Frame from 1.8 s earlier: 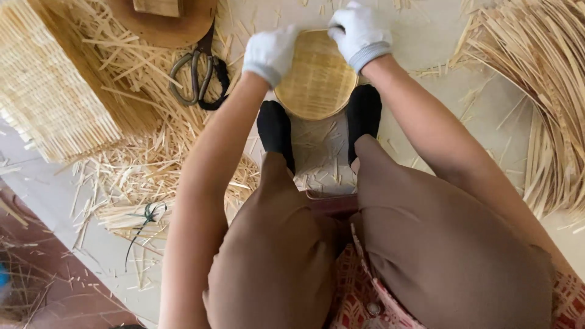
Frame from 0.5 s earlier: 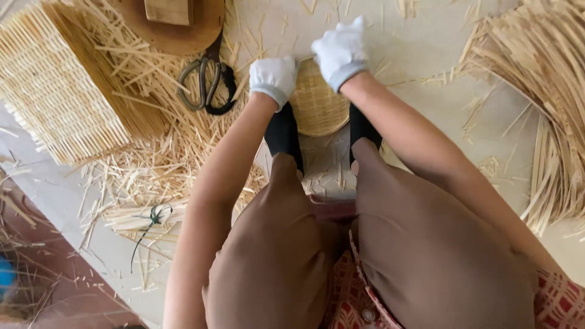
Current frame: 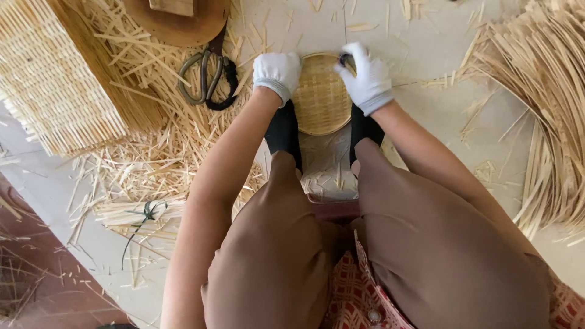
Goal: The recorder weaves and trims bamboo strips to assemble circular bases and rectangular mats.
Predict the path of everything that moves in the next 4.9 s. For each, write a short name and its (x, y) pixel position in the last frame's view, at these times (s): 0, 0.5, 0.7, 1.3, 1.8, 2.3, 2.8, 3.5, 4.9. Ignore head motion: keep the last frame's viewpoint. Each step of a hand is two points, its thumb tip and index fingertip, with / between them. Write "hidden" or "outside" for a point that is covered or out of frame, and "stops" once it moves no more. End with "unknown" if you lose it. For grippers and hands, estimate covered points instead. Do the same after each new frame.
round woven bamboo tray: (318, 93) (317, 92) (319, 90) (363, 10) hidden hidden hidden hidden hidden
small dark blue clip: (345, 60) (315, 52) (314, 54) outside hidden hidden hidden hidden hidden
woven bamboo mat: (50, 75) (50, 75) (50, 75) (50, 75) (50, 75) (50, 75) (50, 75) (51, 102) (10, 111)
left hand: (293, 65)/(291, 66) (296, 60)/(292, 61) (304, 55)/(305, 48) (268, 43)/(263, 23) (253, 54)/(252, 44) (122, 67)/(55, 60) (124, 106)/(54, 85) (131, 115)/(56, 82) (50, 144)/(54, 146)
right hand: (334, 67)/(345, 44) (328, 57)/(323, 40) (324, 47)/(320, 43) outside outside (316, 138)/(311, 130) (318, 126)/(312, 123) (317, 125)/(310, 123) (318, 120)/(311, 118)

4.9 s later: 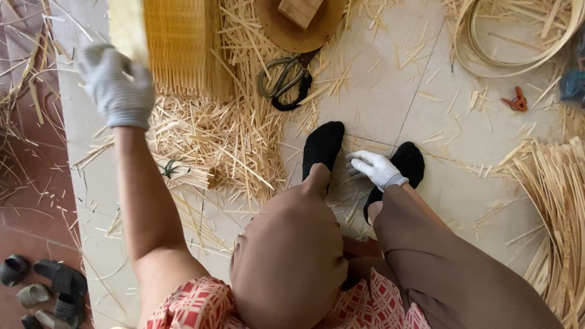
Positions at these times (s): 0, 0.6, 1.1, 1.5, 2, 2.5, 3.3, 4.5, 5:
woven bamboo mat: (128, 26) (336, 49) (397, 100) (407, 103) (386, 102) (387, 106) (381, 111) (455, 71) (406, 93)
wooden disc mold with block handle: (299, 15) (312, 9) (324, 3) outside (394, 110) (393, 111) (392, 109) (424, 95) hidden
left hand: (132, 68)/(135, 71) (332, 124)/(330, 123) (336, 30)/outside outside (386, 127)/(411, 105) (386, 128)/(414, 107) (383, 126)/(413, 108) (302, 43)/(302, 31) (374, 114)/(392, 93)
right hand: (354, 162)/(347, 157) (390, 133)/(372, 109) (417, 123)/(414, 112) (433, 118)/(419, 111) (431, 115)/(413, 108) (423, 118)/(413, 111) (419, 120)/(413, 114) (443, 120)/(443, 102) (416, 124)/(394, 118)

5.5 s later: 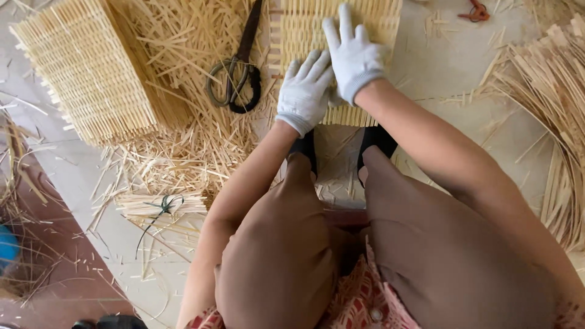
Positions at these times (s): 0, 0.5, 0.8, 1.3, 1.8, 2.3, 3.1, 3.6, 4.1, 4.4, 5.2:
woven bamboo mat: (336, 53) (336, 60) (335, 60) (337, 58) (339, 59) (339, 60) (327, 59) (320, 52) (317, 56) (318, 55) (318, 51)
loose bamboo edge strips: hidden hidden (282, 60) (276, 58) (179, 62) hidden hidden hidden hidden hidden hidden
left hand: (327, 88)/(332, 63) (287, 112)/(285, 114) (269, 106)/(270, 108) (278, 106)/(280, 107) (226, 104)/(232, 104) (157, 183)/(161, 179) (200, 190)/(192, 185) (300, 76)/(306, 52) (302, 55)/outside (301, 53)/(296, 9) (288, 83)/(309, 42)
right hand: (331, 109)/(327, 22) (327, 106)/(329, 13) (325, 106)/(330, 13) (326, 104)/(330, 11) (326, 104)/(330, 10) (326, 107)/(330, 13) (318, 111)/(316, 17) (340, 81)/(321, 24) (339, 81)/outside (340, 79)/outside (343, 77)/(343, 53)

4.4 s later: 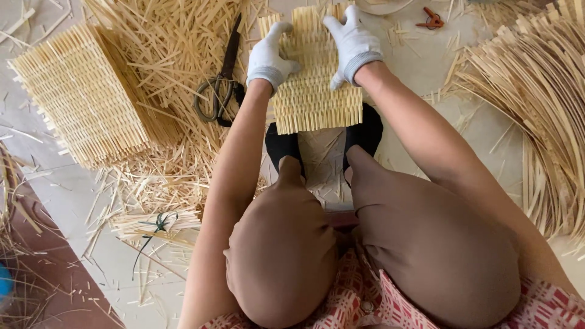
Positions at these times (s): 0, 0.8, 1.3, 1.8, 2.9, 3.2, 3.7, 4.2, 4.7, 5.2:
left hand: (297, 69)/(290, 31) (286, 97)/(304, 58) (295, 119)/(311, 72) (311, 120)/(311, 73) (326, 123)/(319, 76) (326, 124)/(321, 76) (294, 84)/(274, 74) (292, 82)/(278, 75) (293, 82)/(300, 70) (303, 57)/(301, 37)
right hand: (335, 90)/(328, 19) (337, 89)/(336, 66) (343, 116)/(336, 68) (336, 119)/(334, 73) (289, 46)/(307, 27) (324, 68)/(337, 42) (341, 78)/(365, 65) (345, 76)/(370, 68) (377, 15)/(379, 8) (425, 21)/(422, 19)

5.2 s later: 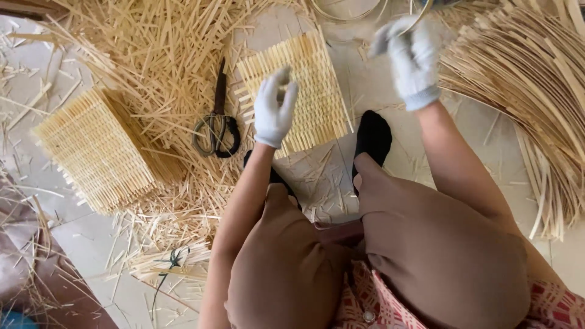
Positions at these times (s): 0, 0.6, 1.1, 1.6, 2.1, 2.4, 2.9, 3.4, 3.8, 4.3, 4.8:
woven bamboo mat: (294, 95) (294, 95) (294, 95) (293, 97) (299, 99) (304, 117) (307, 128) (311, 123) (306, 129) (304, 126) (304, 134)
thin bamboo hoop: (402, 13) (291, 92) (297, 95) (296, 94) (301, 95) (307, 117) (311, 130) (312, 124) (309, 127) (307, 125) (306, 132)
left hand: (292, 85)/(287, 68) (253, 113)/(236, 83) (262, 110)/(254, 99) (263, 110)/(254, 98) (267, 110)/(257, 92) (272, 126)/(266, 109) (277, 139)/(270, 127) (294, 98)/(302, 84) (296, 98)/(301, 89) (287, 97)/(289, 91) (282, 103)/(280, 94)
right hand: (395, 36)/(392, 35) (334, 77)/(328, 67) (328, 72)/(328, 65) (325, 75)/(325, 64) (331, 77)/(330, 62) (340, 99)/(338, 85) (340, 109)/(339, 99) (325, 91)/(313, 84) (307, 99)/(308, 85) (300, 84)/(309, 87) (298, 88)/(305, 89)

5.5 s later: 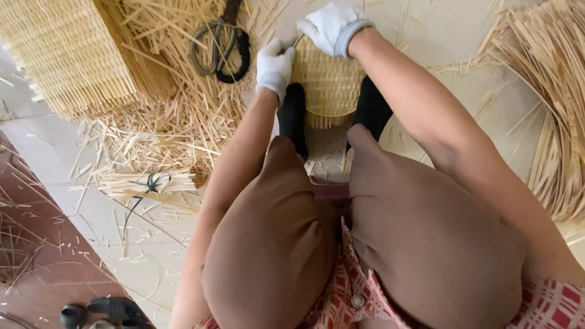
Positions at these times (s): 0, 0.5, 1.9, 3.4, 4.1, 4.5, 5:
left hand: (294, 48)/(296, 40) (341, 127)/(335, 135) (315, 34)/(314, 25) (298, 43)/(297, 44) (290, 60)/(290, 56) (295, 52)/(297, 52) (287, 41)/(292, 33)
right hand: (300, 24)/(311, 27) (279, 64)/(295, 49) (321, 26)/(325, 22) (320, 17)/(329, 25) (372, 29)/(374, 25) (377, 73)/(377, 73) (382, 74)/(375, 44)

